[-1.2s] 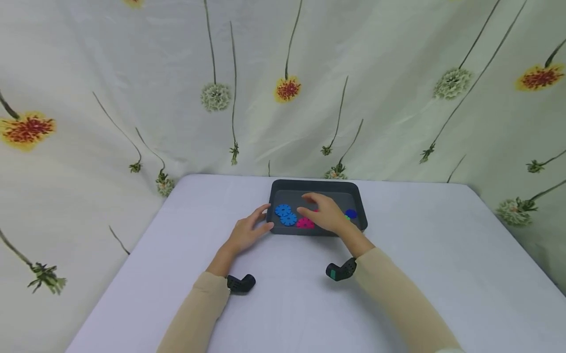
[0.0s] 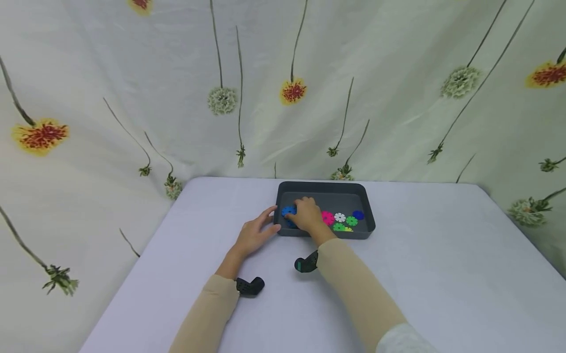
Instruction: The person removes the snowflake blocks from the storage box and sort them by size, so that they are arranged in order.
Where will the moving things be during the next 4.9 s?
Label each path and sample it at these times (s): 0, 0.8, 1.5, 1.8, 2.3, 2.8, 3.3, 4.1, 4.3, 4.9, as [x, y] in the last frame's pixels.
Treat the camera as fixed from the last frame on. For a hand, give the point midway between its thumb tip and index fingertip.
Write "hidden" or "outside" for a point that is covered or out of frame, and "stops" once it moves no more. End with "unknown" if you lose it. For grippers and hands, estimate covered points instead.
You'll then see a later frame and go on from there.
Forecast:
large blue snowflake block: [289, 212] [288, 211] [286, 211] [290, 209] [295, 206] [294, 209] [291, 217] [285, 240] [281, 245] [271, 253]
right hand: [279, 209] [280, 212] [278, 209] [283, 207] [288, 205] [288, 208] [286, 215] [279, 238] [276, 243] [265, 249]

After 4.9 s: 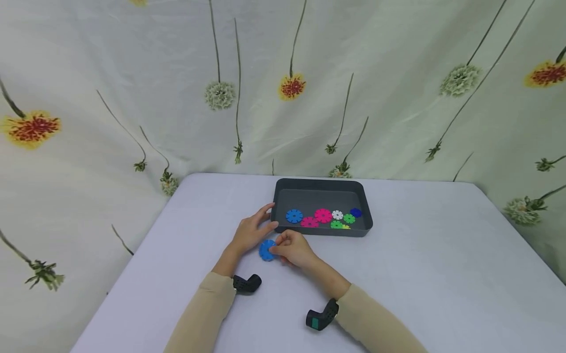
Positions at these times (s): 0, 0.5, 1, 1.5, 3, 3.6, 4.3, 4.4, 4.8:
right hand: [262, 246] [259, 249] [260, 248] [261, 248] [285, 209] [286, 210] [284, 214] stops

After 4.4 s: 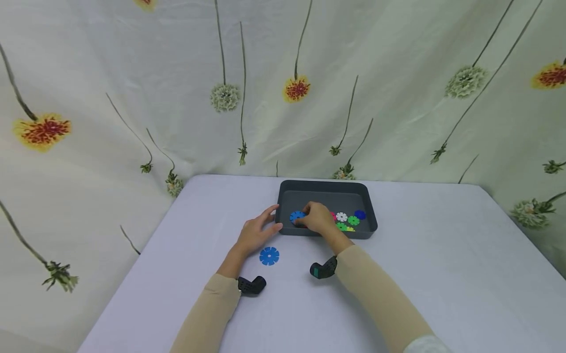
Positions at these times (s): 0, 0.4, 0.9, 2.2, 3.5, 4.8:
large blue snowflake block: [297, 217] [297, 215] [297, 214] [300, 220] [289, 254] [287, 257]
right hand: [288, 217] [288, 217] [289, 213] [294, 220] [283, 251] [281, 253]

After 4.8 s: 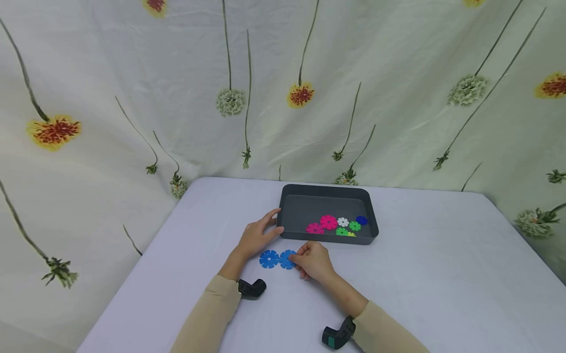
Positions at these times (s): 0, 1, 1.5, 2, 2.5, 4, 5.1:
right hand: [282, 256] [283, 256] [285, 249] [297, 234] [304, 223] stops

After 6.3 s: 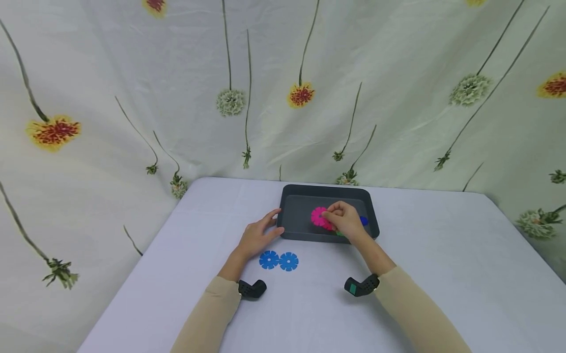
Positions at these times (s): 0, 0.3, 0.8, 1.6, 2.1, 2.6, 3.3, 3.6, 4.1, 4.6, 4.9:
large pink snowflake block: [320, 217] [320, 220] [315, 230] [309, 252] [309, 258] stops
right hand: [314, 213] [314, 216] [311, 228] [303, 249] [302, 254] [301, 257] [302, 258] [303, 258] [302, 257] [308, 247] [312, 236]

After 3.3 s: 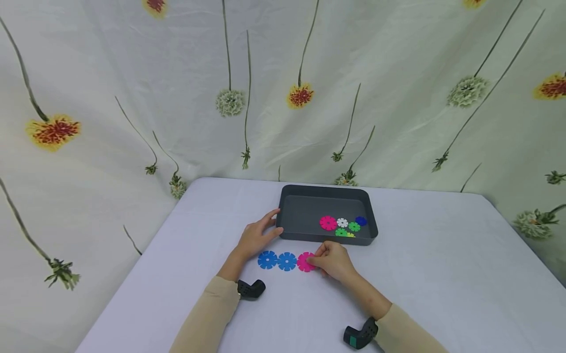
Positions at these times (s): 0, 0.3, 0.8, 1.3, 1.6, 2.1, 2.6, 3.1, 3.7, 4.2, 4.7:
right hand: [301, 258] [302, 258] [301, 257] [307, 247] [311, 236] [316, 220] [320, 214] [320, 220] [319, 223] [319, 218] [320, 211]

